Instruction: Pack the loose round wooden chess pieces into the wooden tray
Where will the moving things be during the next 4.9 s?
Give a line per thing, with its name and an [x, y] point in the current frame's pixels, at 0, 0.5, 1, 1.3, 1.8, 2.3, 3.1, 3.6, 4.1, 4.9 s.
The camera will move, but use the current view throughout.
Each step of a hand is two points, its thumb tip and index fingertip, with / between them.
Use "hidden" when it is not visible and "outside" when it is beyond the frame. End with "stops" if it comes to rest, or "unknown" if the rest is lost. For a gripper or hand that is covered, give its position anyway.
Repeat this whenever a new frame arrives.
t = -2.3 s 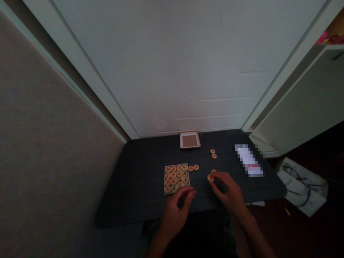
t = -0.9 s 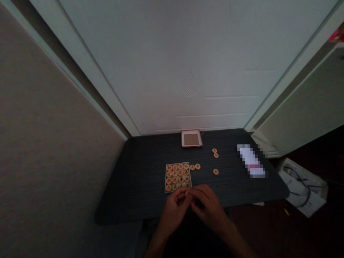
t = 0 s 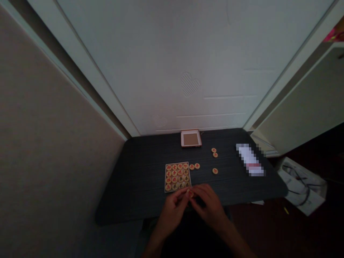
round wooden chess piece: [190, 193] [186, 192] [186, 175] [185, 174] [185, 174] stops
round wooden chess piece: [197, 166] [197, 166] [197, 166] [197, 166] [197, 166] [197, 166] [197, 166] [201, 178] [195, 192] [194, 188]
left hand: [192, 193]/[195, 188] [184, 193]/[187, 191] [157, 181]/[158, 181] [161, 183]/[162, 182] [160, 183]/[162, 182] [160, 184]/[161, 182] [161, 184]/[161, 182] [164, 185]/[164, 184] [194, 191]/[195, 188] [193, 193]/[193, 186]
right hand: [193, 200]/[189, 191] [188, 198]/[184, 190] [186, 178]/[185, 174] [186, 177]/[185, 173] [185, 177]/[184, 175] [185, 176]/[184, 173] [198, 170]/[195, 166] [203, 184]/[201, 175] [198, 200]/[194, 190] [197, 195]/[194, 186]

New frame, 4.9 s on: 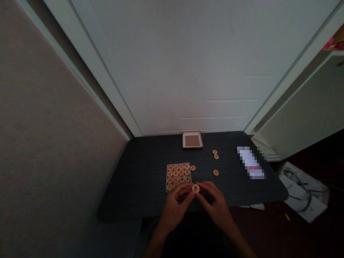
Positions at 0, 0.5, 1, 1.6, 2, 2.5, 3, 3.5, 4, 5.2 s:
round wooden chess piece: [196, 188] [194, 189] [196, 191] [195, 190] [192, 189] [189, 187] [185, 180] [182, 180] stops
round wooden chess piece: [216, 173] [216, 173] [216, 173] [216, 173] [216, 173] [216, 173] [216, 173] [216, 173] [215, 172] [204, 190]
left hand: [195, 192]/[195, 186] [193, 193]/[195, 187] [194, 196]/[196, 189] [194, 194]/[196, 188] [193, 192]/[193, 189] [186, 190]/[188, 185] [169, 184]/[170, 180] [163, 182]/[164, 179] [164, 183]/[166, 181] [205, 189]/[206, 187]
right hand: [198, 195]/[195, 186] [197, 195]/[194, 186] [197, 192]/[195, 188] [196, 193]/[194, 187] [196, 197]/[192, 187] [192, 194]/[188, 183] [186, 186]/[183, 181] [183, 183]/[180, 181] [211, 174]/[210, 168] [208, 198]/[205, 188]

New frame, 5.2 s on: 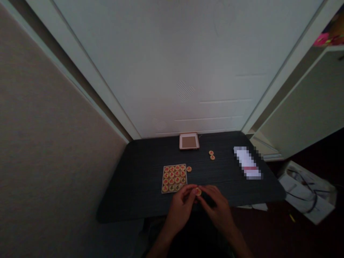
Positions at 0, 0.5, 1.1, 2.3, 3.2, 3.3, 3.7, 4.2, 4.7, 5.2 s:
round wooden chess piece: [198, 191] [194, 189] [189, 187] [187, 178] [186, 176] [186, 175] [171, 187] [168, 187] stops
left hand: [197, 190]/[199, 188] [194, 192]/[197, 186] [190, 191]/[193, 183] [189, 180]/[191, 177] [179, 175]/[182, 175] [168, 171]/[171, 172] [158, 182]/[160, 180] [157, 183]/[159, 181] [168, 182]/[165, 173] [164, 177]/[165, 174]
right hand: [200, 199]/[197, 189] [196, 195]/[193, 186] [193, 191]/[191, 184] [190, 182]/[187, 176] [189, 184]/[185, 178] [188, 182]/[185, 177] [175, 192]/[172, 189] [173, 193]/[168, 190] [203, 169]/[201, 164] [192, 173]/[189, 168]

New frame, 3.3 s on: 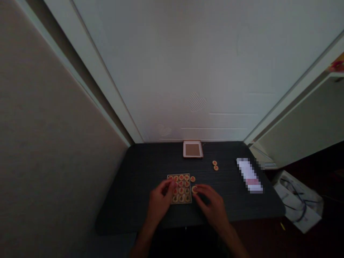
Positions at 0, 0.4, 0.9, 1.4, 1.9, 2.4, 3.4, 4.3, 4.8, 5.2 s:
round wooden chess piece: [195, 189] [178, 200] stops
round wooden chess piece: [192, 179] [192, 179] [192, 179] [192, 179] [192, 179] [194, 180] [197, 196] [206, 186] [201, 191] [197, 196]
left hand: [176, 183]/[177, 183] [164, 193]/[165, 191] [162, 194]/[164, 191] [172, 193]/[170, 183] [171, 189]/[171, 185] [183, 191]/[184, 188] [196, 192]/[202, 191] [196, 194]/[197, 189] [198, 194]/[199, 191] [194, 195]/[197, 193]
right hand: [196, 196]/[193, 191] [180, 204]/[178, 201] [178, 205]/[173, 202] [209, 180]/[207, 175] [197, 183]/[194, 179] [196, 184]/[193, 179] [199, 200]/[196, 192] [208, 192]/[205, 183] [202, 196]/[201, 190] [198, 196]/[197, 192]

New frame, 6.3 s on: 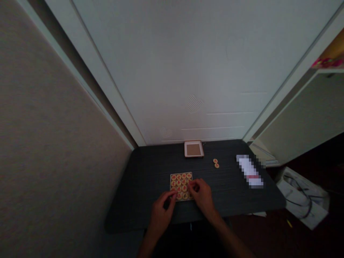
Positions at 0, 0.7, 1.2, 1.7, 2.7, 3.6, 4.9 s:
round wooden chess piece: [217, 166] [216, 165] [210, 180] [201, 197] [199, 191] stops
left hand: [176, 197]/[178, 193] [180, 194]/[181, 192] [194, 194]/[196, 190] [202, 194]/[205, 193] [200, 196]/[200, 189] [200, 197]/[203, 190] [198, 198]/[200, 192]
right hand: [189, 185]/[190, 187] [214, 167]/[218, 162] [210, 183]/[211, 175] [201, 203]/[198, 193] [202, 191]/[199, 191] [202, 189]/[200, 192] [201, 198]/[197, 193]

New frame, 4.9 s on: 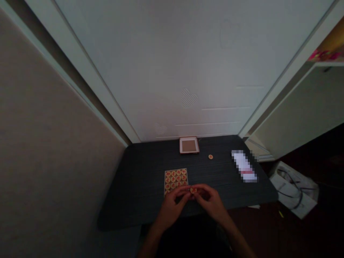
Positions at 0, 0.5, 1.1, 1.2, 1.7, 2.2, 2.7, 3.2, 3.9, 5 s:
round wooden chess piece: [193, 190] [190, 192] [180, 190] [180, 190] [178, 192] [179, 192] [179, 192] hidden hidden hidden
round wooden chess piece: [210, 156] [210, 156] [210, 156] [210, 156] [210, 156] [210, 156] [210, 157] [198, 174] [192, 189] [190, 186]
left hand: [191, 194]/[193, 188] [173, 190]/[176, 186] [168, 191]/[170, 188] [167, 191]/[170, 189] [167, 191]/[170, 189] [179, 192]/[181, 188] [176, 188]/[178, 185] [184, 184]/[185, 181] [192, 186]/[192, 186] [191, 190]/[190, 182]
right hand: [194, 195]/[191, 189] [188, 194]/[190, 192] [181, 189]/[180, 187] [180, 189]/[180, 188] [180, 191]/[179, 193] [199, 177]/[198, 176] [209, 159]/[210, 155] [198, 179]/[197, 171] [192, 195]/[189, 187] [194, 190]/[190, 183]

